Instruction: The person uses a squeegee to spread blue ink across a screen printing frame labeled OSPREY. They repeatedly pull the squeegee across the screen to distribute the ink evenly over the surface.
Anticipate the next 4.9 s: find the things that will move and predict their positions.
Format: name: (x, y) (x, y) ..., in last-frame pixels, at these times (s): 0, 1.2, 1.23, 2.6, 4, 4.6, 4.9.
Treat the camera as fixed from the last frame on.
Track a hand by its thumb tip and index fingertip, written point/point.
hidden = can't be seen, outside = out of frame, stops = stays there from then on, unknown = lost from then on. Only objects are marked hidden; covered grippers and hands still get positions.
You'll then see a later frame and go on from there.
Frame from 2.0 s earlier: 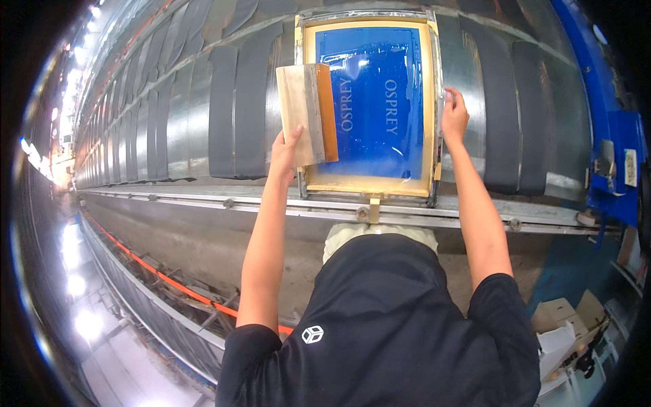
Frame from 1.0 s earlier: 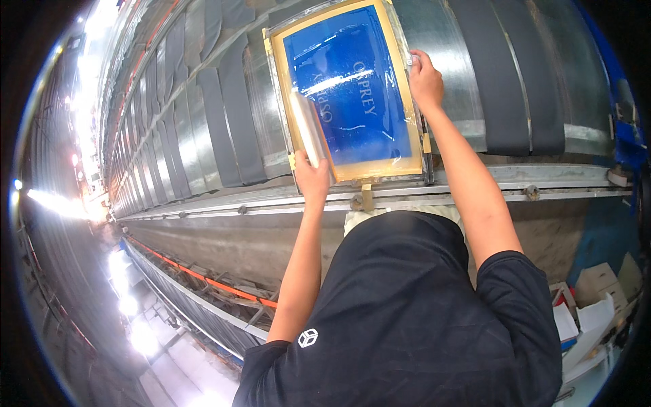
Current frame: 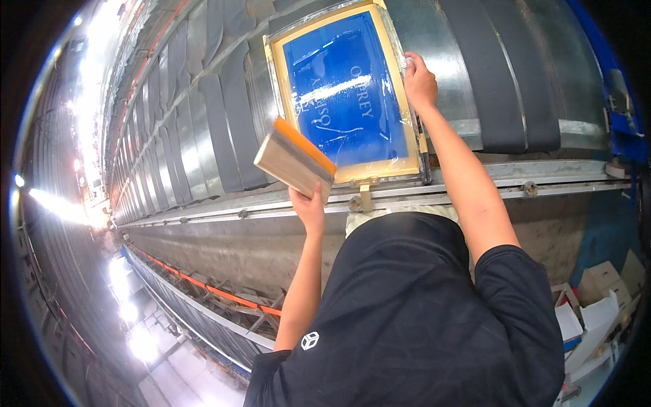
wooden squeegee with orange blade: (296, 161) (296, 166) (297, 166) (306, 123) (363, 141) (338, 50) (355, 122)
left hand: (319, 182)/(301, 176) (304, 183)/(295, 176) (306, 183)/(296, 175) (299, 162)/(293, 152) (335, 158)/(341, 142) (308, 65)/(312, 54) (318, 138)/(328, 123)
right hand: (408, 61)/(406, 56) (410, 62)/(408, 56) (410, 62)/(408, 56) (413, 58)/(411, 54) (388, 148)/(395, 134) (371, 44)/(364, 36) (400, 125)/(384, 109)

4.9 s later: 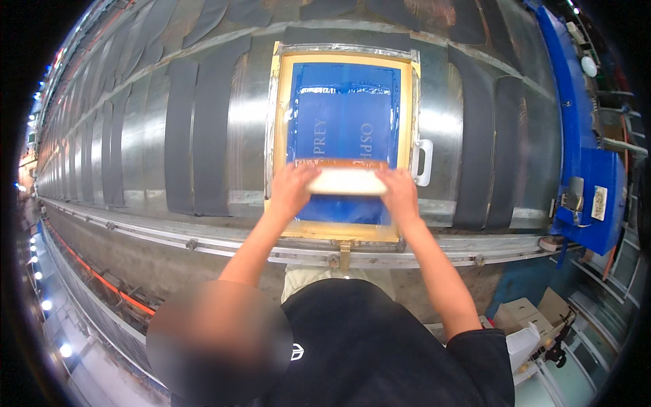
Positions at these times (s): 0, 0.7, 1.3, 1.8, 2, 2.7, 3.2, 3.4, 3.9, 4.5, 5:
wooden squeegee with orange blade: (346, 179) (352, 82) (342, 196) (353, 107) (357, 73) (342, 214) (334, 215) (335, 221) (449, 218) (487, 219) (477, 224)
blue OSPREY screen printing frame: (344, 140) (344, 140) (344, 140) (344, 140) (344, 140) (344, 140) (340, 138) (344, 139) (455, 146) (491, 161) (480, 161)
left hand: (301, 184)/(317, 172) (314, 89)/(320, 78) (302, 201)/(313, 191) (311, 113)/(322, 101) (317, 78)/(323, 68) (302, 217)/(314, 209) (299, 226)/(310, 211) (299, 231)/(311, 216) (414, 234)/(431, 216) (466, 224)/(479, 211) (451, 237)/(468, 221)
right hand: (387, 191)/(378, 173) (384, 91)/(384, 81) (383, 204)/(376, 191) (390, 114)/(387, 102) (387, 83)/(387, 72) (378, 223)/(373, 209) (409, 137)/(414, 129) (420, 142)/(419, 136) (518, 138)/(514, 132) (534, 161)/(531, 156) (525, 158)/(521, 152)

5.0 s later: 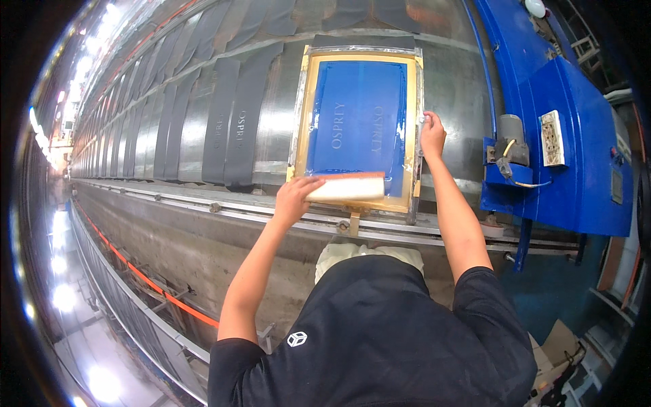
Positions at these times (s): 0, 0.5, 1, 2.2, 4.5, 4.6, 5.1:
wooden squeegee with orange blade: (343, 188) (351, 176) (363, 87) (382, 76) (352, 190) (318, 184) (238, 181)
blue OSPREY screen printing frame: (358, 127) (359, 128) (360, 127) (360, 127) (348, 125) (312, 121) (233, 124)
left hand: (305, 198)/(322, 181) (315, 184)/(333, 168) (330, 91)/(343, 84) (346, 78)/(356, 73) (316, 202)/(328, 184) (289, 196)/(298, 178) (219, 192)/(224, 176)
right hand: (428, 117)/(425, 114) (428, 120)/(426, 117) (390, 90)/(392, 75) (406, 85)/(404, 75) (430, 103)/(432, 102) (392, 99)/(393, 98) (289, 101)/(292, 99)

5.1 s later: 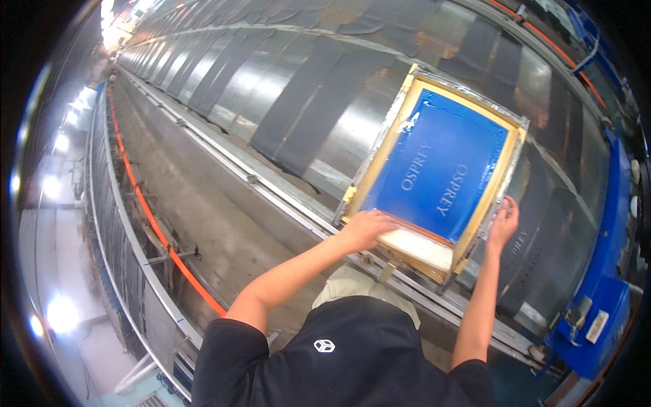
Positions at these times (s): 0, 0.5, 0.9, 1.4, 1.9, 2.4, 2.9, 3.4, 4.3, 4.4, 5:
wooden squeegee with orange blade: (415, 244) (351, 196) (347, 201) (328, 197) (365, 149) (393, 116) (347, 176) (397, 107) (407, 91) (407, 95) (342, 186)
blue OSPREY screen printing frame: (436, 173) (376, 129) (374, 135) (368, 138) (372, 131) stops
left hand: (377, 236)/(397, 225) (317, 191)/(334, 180) (317, 194)/(336, 185) (293, 188)/(313, 181) (332, 140)/(351, 132) (362, 104)/(375, 101) (316, 158)/(333, 156) (367, 96)/(377, 92) (374, 82)/(385, 79) (375, 85)/(385, 81) (309, 174)/(323, 169)
right hand: (504, 201)/(503, 198) (444, 156)/(445, 153) (445, 172)/(445, 168) (442, 159)/(442, 156) (432, 166)/(440, 164) (415, 137)/(419, 123) (376, 200)/(378, 180) (420, 124)/(423, 122) (430, 110)/(433, 104) (429, 113)/(431, 107) (371, 204)/(385, 191)

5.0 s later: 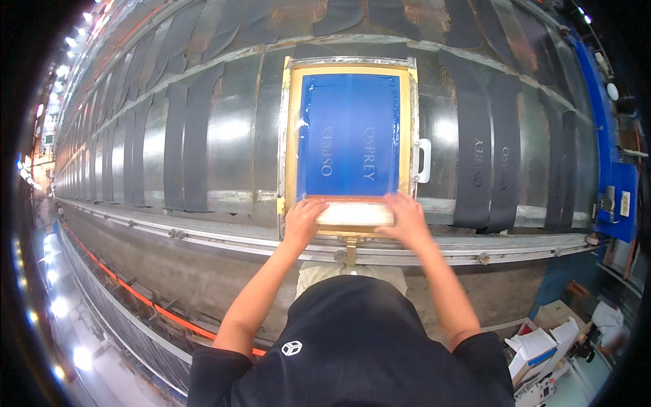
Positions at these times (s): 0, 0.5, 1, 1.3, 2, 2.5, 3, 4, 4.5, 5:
wooden squeegee with orange blade: (352, 212) (338, 214) (205, 205) (203, 204) (198, 163) (200, 142) (195, 172) (195, 173) (204, 128) (198, 204)
blue OSPREY screen printing frame: (350, 146) (331, 144) (197, 154) stops
left hand: (314, 217)/(325, 206) (300, 227)/(309, 208) (188, 219)/(191, 203) (183, 220)/(186, 205) (182, 174)/(185, 162) (183, 148)/(188, 139) (178, 177)/(182, 166) (176, 176)/(181, 169) (184, 136)/(190, 127) (183, 208)/(186, 200)
right hand: (386, 213)/(392, 194) (414, 125)/(417, 120) (246, 141)/(252, 136) (237, 144)/(242, 138) (239, 149)/(246, 138) (220, 145)/(217, 135) (218, 177)/(210, 163) (217, 177)/(211, 166) (224, 130)/(223, 121) (219, 203)/(222, 186)

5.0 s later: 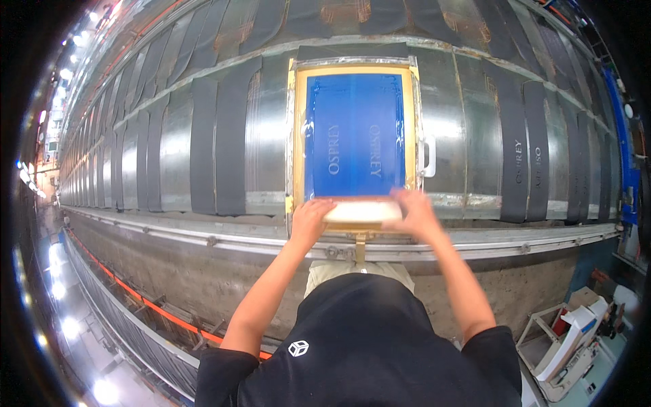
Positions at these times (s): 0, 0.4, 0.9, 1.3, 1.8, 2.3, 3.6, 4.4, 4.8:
wooden squeegee with orange blade: (358, 211) (360, 210) (239, 209) (228, 212) (227, 175) (230, 124) (229, 171) (234, 106) (229, 188)
blue OSPREY screen printing frame: (354, 144) (353, 146) (228, 153) (226, 156) stops
left hand: (322, 218)/(332, 206) (322, 223)/(333, 207) (216, 224)/(221, 207) (203, 228)/(209, 213) (206, 186)/(211, 173) (209, 132)/(216, 123) (206, 175)/(213, 167) (212, 117)/(218, 108) (206, 189)/(212, 183)
right hand: (395, 208)/(400, 188) (429, 123)/(430, 120) (284, 134)/(290, 132) (277, 135)/(281, 132) (280, 140)/(285, 134) (253, 128)/(251, 116) (253, 175)/(249, 163) (253, 106)/(256, 99) (255, 193)/(250, 182)

